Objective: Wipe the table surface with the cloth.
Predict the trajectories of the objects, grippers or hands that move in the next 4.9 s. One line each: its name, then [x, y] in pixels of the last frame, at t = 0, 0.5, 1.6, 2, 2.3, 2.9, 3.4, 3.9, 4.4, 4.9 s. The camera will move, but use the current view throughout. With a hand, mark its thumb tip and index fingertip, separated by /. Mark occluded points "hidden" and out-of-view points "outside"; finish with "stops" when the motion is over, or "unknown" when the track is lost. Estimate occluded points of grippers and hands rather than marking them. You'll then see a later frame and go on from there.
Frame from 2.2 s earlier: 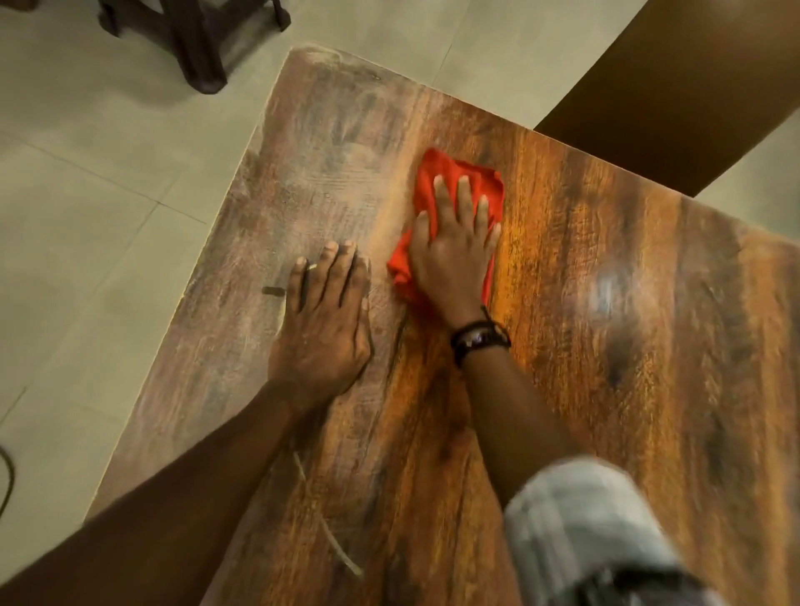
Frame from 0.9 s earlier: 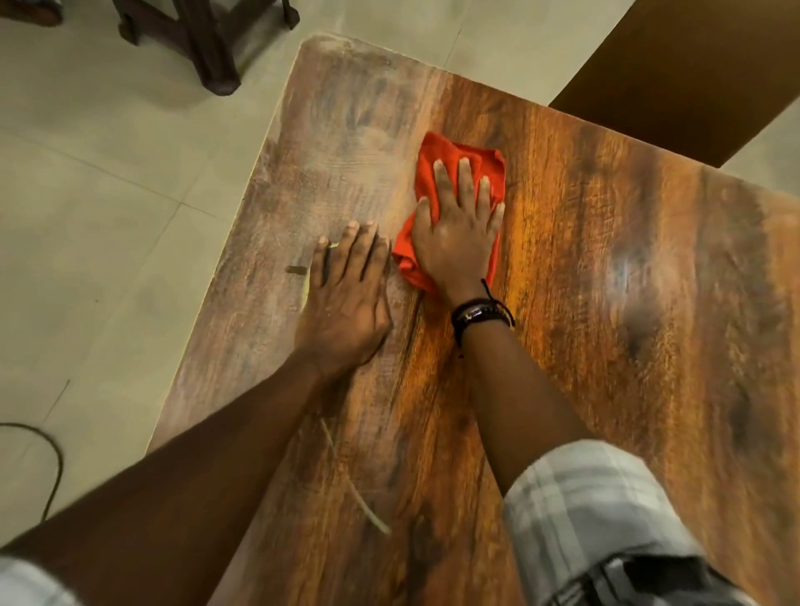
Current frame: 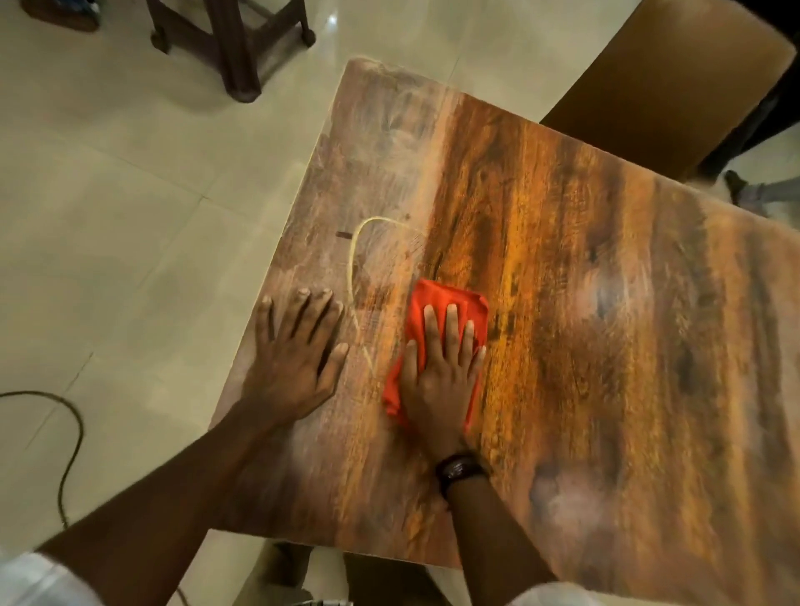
red cloth: [441, 350] [452, 240] [426, 289] [384, 428] [431, 464] [418, 287] [356, 480] [413, 237] [403, 371] [442, 135]
left hand: [341, 347]/[333, 306] [340, 345]/[334, 304] [338, 344]/[333, 301] [336, 345]/[334, 304] [338, 346]/[335, 305] [332, 345]/[335, 306] [327, 348]/[335, 304] [327, 346]/[334, 307] [342, 220]/[324, 184] [345, 214]/[321, 175]
right hand: [413, 348]/[430, 311] [426, 232]/[444, 203] [395, 286]/[415, 255] [351, 431]/[374, 389] [407, 463]/[430, 423] [389, 285]/[408, 254] [322, 475]/[347, 430] [388, 231]/[405, 203] [374, 371]/[394, 333] [422, 127]/[437, 105]

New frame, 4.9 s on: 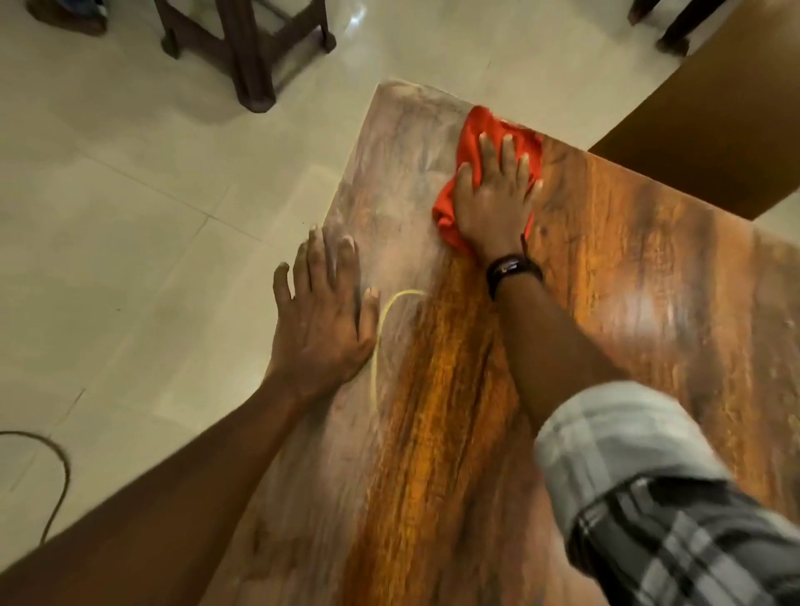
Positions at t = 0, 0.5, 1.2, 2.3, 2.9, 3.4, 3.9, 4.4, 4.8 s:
red cloth: [492, 179] [459, 225] [461, 115] [434, 268] [394, 394] [378, 518] [391, 424] outside [296, 411]
left hand: [369, 290]/[340, 237] [363, 289]/[338, 243] [345, 275]/[326, 241] [339, 272]/[326, 242] [256, 388]/[263, 391] [224, 456]/[238, 465] [219, 452]/[234, 462] [112, 514]/[156, 559] [103, 521]/[149, 563]
right hand: [468, 170]/[487, 141] [427, 224]/[446, 185] [444, 97]/[461, 76] [400, 265]/[422, 226] [353, 398]/[381, 348] [330, 517]/[368, 458] [345, 428]/[380, 375] outside/[240, 562] [241, 411]/[279, 353]

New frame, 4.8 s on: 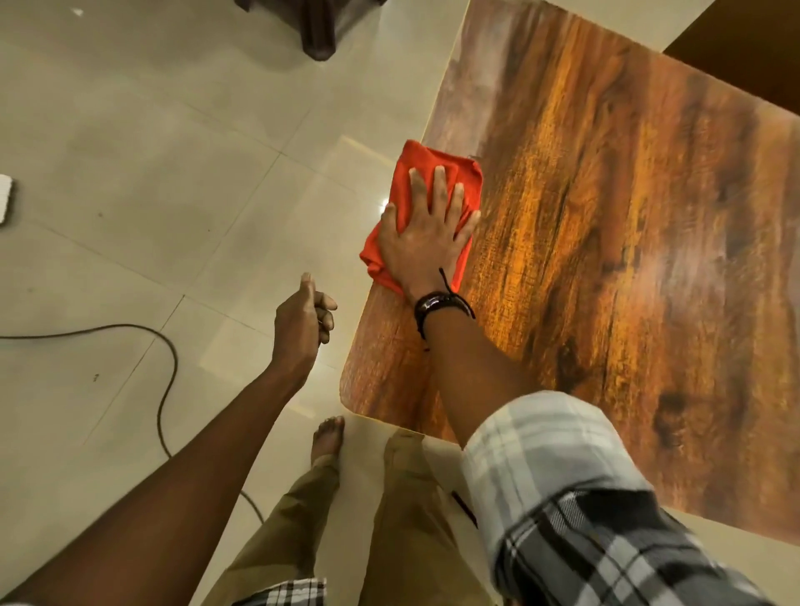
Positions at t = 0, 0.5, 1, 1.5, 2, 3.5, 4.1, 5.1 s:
red cloth: [428, 217] [399, 330] [459, 149] [489, 6] [496, 20] outside outside outside
left hand: [304, 276]/[333, 309] [315, 244]/[344, 281] [403, 112]/[421, 154] [413, 122]/[409, 155] [415, 115]/[412, 141] [784, 309]/[736, 282] outside/[779, 297] outside
right hand: [392, 211]/[416, 174] [363, 331]/[385, 284] [431, 147]/[439, 112] outside [473, 15]/outside [789, 325]/[798, 291] outside outside

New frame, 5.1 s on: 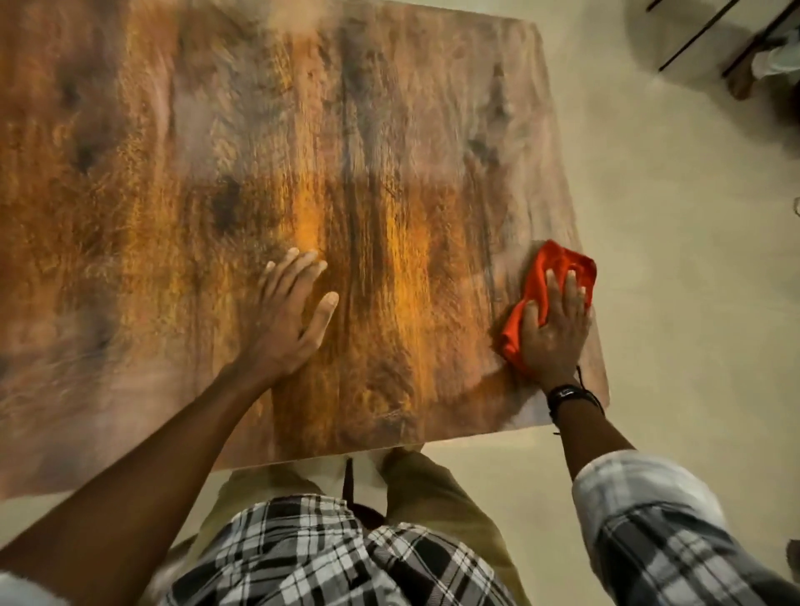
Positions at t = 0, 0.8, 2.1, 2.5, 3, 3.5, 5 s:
red cloth: [551, 304] [567, 373] [531, 128] [517, 284] [454, 71] [204, 32] [260, 144]
left hand: [328, 294]/[322, 263] [436, 320]/[415, 294] [398, 145]/[376, 118] [401, 145]/[379, 119] [309, 87]/[286, 66] [172, 67]/[158, 71] [188, 176]/[170, 172]
right hand: [528, 308]/[545, 283] [549, 387]/[555, 351] [513, 129]/[527, 101] [479, 298]/[499, 258] [427, 67]/[447, 38] [176, 39]/[165, 5] [241, 170]/[219, 132]

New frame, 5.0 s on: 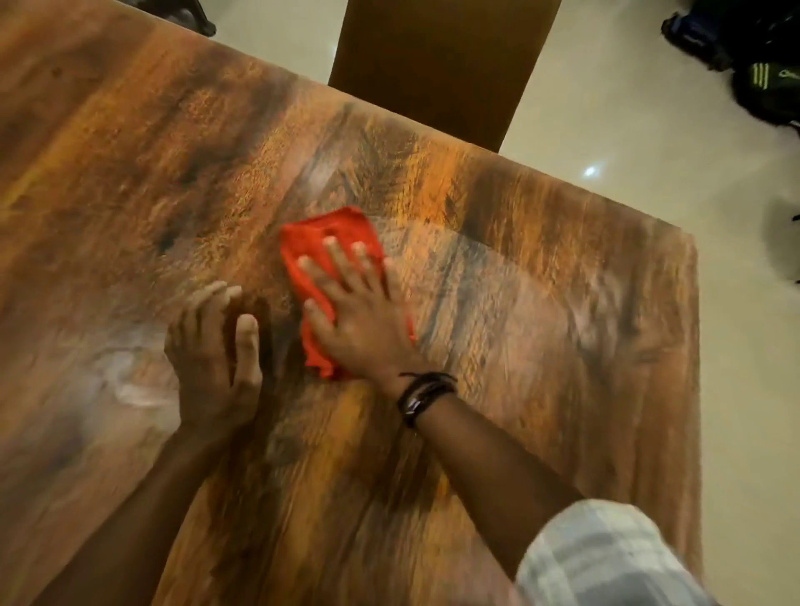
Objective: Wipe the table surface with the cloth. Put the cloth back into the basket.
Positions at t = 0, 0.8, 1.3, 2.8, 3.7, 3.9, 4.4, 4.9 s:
red cloth: [344, 287] [251, 437] [572, 309] [675, 532] outside outside hidden hidden
left hand: [246, 311]/[236, 289] [222, 321]/[232, 307] [409, 415]/[386, 367] [554, 471]/[539, 419] outside outside unknown
right hand: [310, 310]/[307, 262] [217, 499]/[203, 441] [544, 304]/[557, 272] [643, 541]/[653, 484] outside outside unknown

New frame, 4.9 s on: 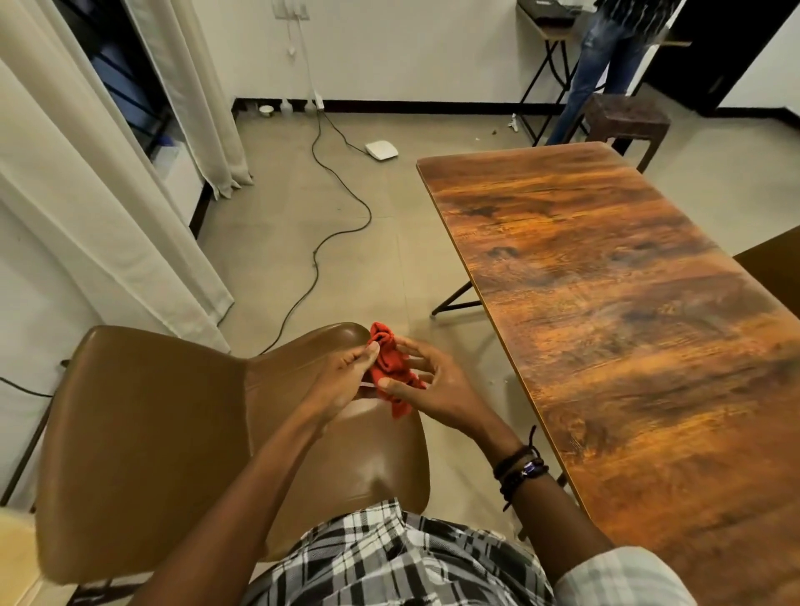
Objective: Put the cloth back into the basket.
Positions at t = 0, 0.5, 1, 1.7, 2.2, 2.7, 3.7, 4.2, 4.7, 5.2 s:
red cloth: [389, 365] [377, 365] [373, 371] [373, 387] [381, 387] [368, 360] [221, 424] outside outside outside
left hand: [376, 344]/[398, 358] [360, 337]/[379, 351] [356, 352]/[376, 361] [348, 362]/[369, 369] [375, 348]/[381, 346] [315, 355]/[319, 356] [148, 448]/[155, 452] outside outside outside
right hand: [380, 382]/[390, 337] [383, 363]/[381, 349] [374, 367]/[372, 362] [393, 375]/[379, 374] [379, 364]/[382, 335] [409, 296]/[402, 284] [259, 345]/[248, 350] outside outside outside

